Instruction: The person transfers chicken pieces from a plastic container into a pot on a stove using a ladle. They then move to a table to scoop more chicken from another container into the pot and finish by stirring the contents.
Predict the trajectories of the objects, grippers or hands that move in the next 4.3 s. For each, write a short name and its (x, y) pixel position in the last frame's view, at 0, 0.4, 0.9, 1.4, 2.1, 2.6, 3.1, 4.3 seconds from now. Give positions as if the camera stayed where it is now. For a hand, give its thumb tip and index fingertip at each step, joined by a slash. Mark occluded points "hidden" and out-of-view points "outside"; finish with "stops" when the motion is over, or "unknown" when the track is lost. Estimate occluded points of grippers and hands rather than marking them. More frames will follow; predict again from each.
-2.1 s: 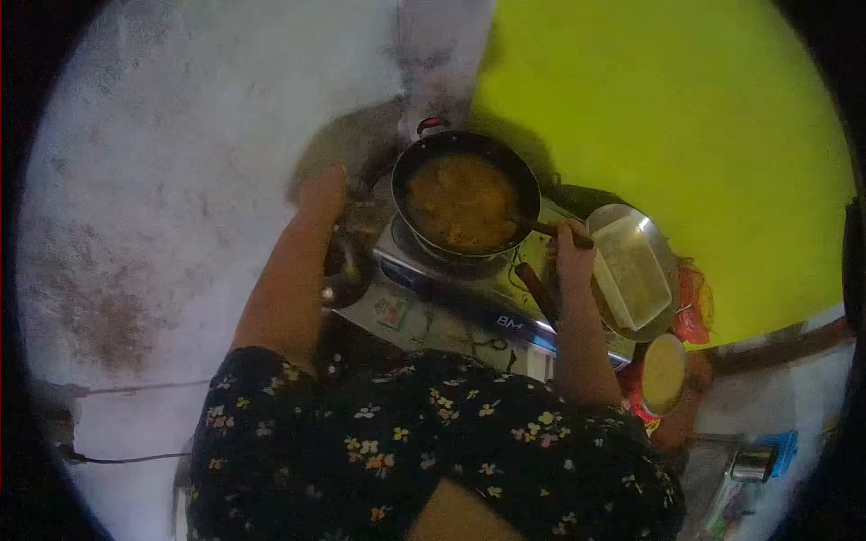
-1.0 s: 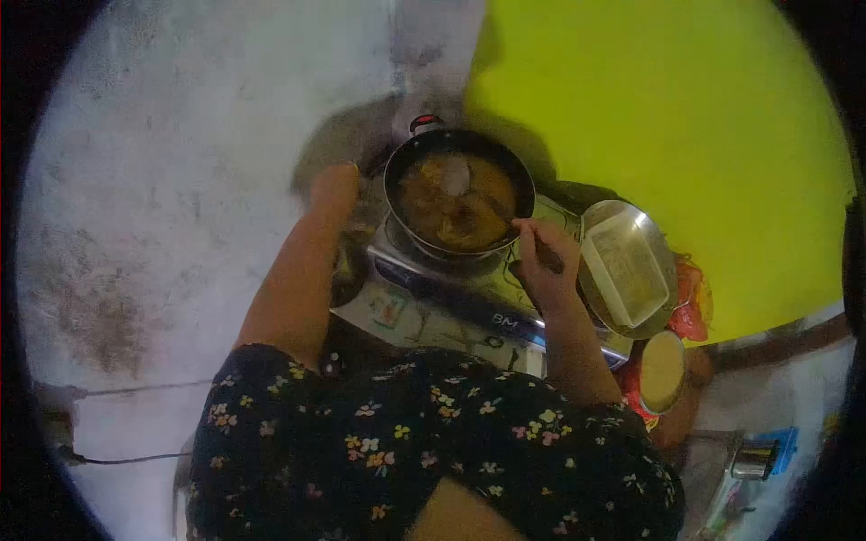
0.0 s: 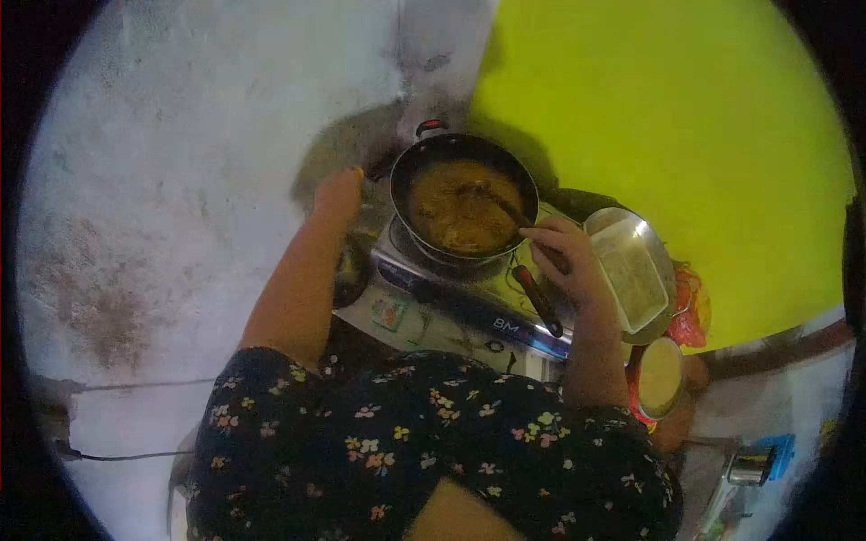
metal ladle with dark handle: (514, 216) (525, 199) (512, 210) (512, 199) (507, 198) (506, 195) (516, 195) (530, 203)
right hand: (536, 248)/(530, 232) (531, 214)/(532, 202) (545, 209)/(537, 212) (545, 207)/(540, 203) (544, 212)/(538, 205) (547, 211)/(542, 204) (560, 211)/(553, 205) (564, 217)/(558, 214)

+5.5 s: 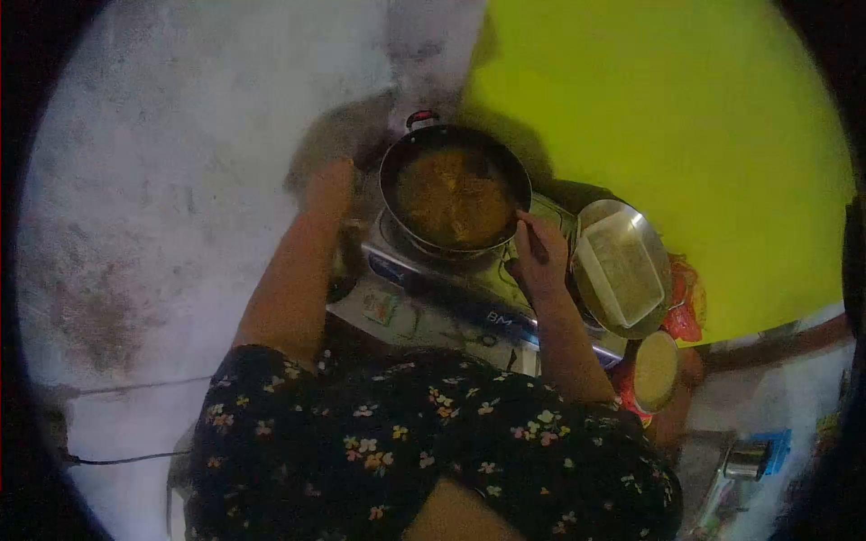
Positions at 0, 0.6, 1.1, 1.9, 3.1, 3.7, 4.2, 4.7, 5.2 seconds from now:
metal ladle with dark handle: (516, 210) (538, 201) (507, 219) (506, 218) (503, 214) (488, 223) (488, 203) (438, 214) (498, 208)
left hand: (346, 177)/(344, 170) (347, 176)/(344, 171) (341, 178)/(341, 173) (355, 184)/(349, 163) (382, 206)/(366, 139) (367, 208)/(368, 136) (366, 205)/(368, 140) (363, 211)/(369, 140) (362, 203)/(366, 143)
right hand: (522, 226)/(523, 218) (553, 218)/(552, 214) (536, 221)/(527, 224) (527, 237)/(523, 230) (503, 241)/(507, 227) (505, 242)/(503, 234) (501, 237)/(503, 225) (448, 247)/(450, 231) (495, 242)/(501, 225)

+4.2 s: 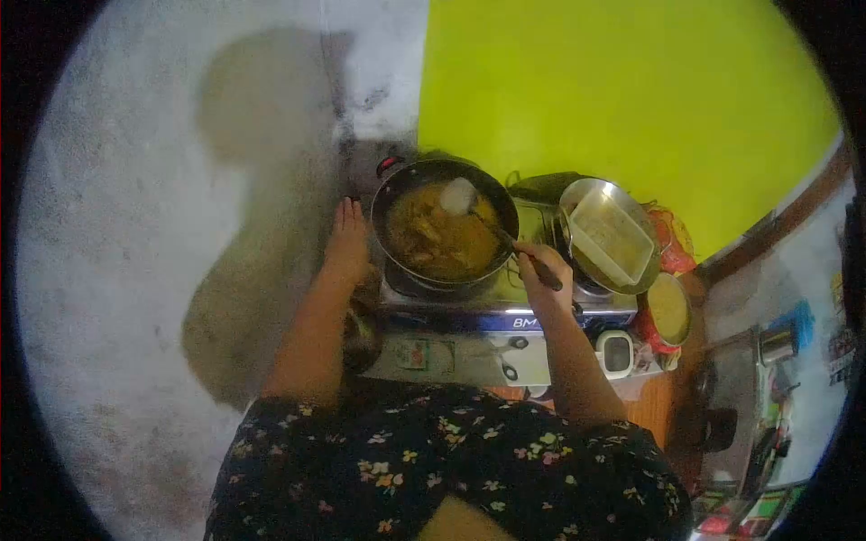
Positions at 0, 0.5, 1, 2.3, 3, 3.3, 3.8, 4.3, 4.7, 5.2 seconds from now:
metal ladle with dark handle: (499, 233) (464, 259) (509, 234) (485, 253) (478, 258) (472, 274) (473, 261) (517, 231) (502, 261) (477, 260)
right hand: (522, 258)/(519, 246) (483, 285)/(481, 270) (517, 264)/(518, 248) (501, 282)/(499, 267) (499, 289)/(495, 270) (492, 301)/(486, 285) (492, 301)/(490, 283) (526, 262)/(524, 250) (517, 269)/(514, 263) (495, 280)/(491, 270)

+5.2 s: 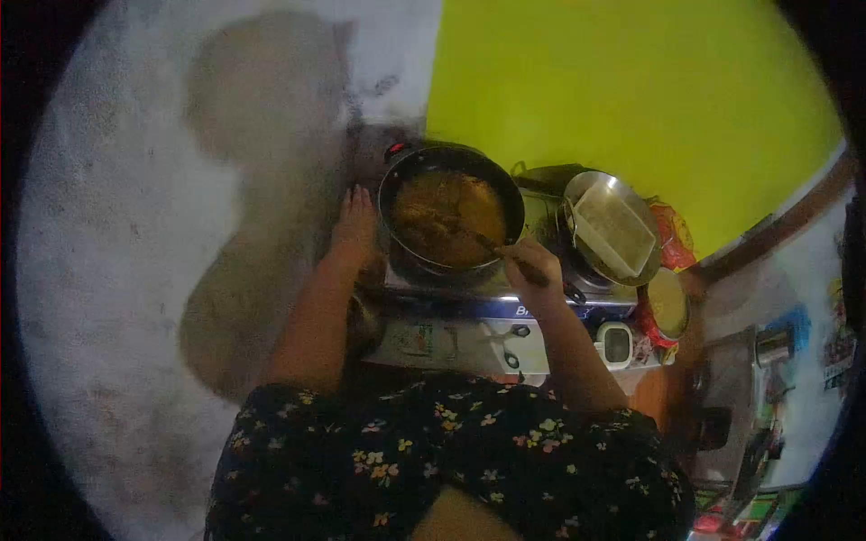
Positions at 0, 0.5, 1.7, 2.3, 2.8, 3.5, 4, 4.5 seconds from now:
metal ladle with dark handle: (487, 243) (490, 248) (472, 255) (498, 239) (517, 229) (491, 243) (499, 241) (500, 214)
right hand: (505, 263)/(501, 253) (514, 284)/(508, 270) (494, 280)/(490, 266) (505, 279)/(502, 258) (527, 245)/(526, 237) (515, 244)/(507, 243) (519, 256)/(515, 247) (507, 241)/(502, 223)

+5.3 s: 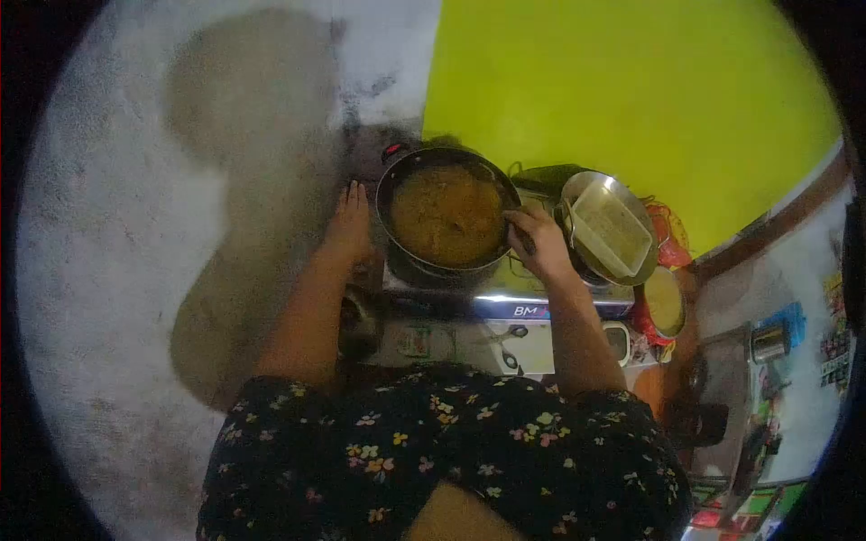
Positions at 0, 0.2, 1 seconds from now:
metal ladle with dark handle: (506, 203) (480, 212) (516, 222)
right hand: (514, 231)/(510, 213) (492, 240)/(486, 223) (537, 229)/(534, 224)

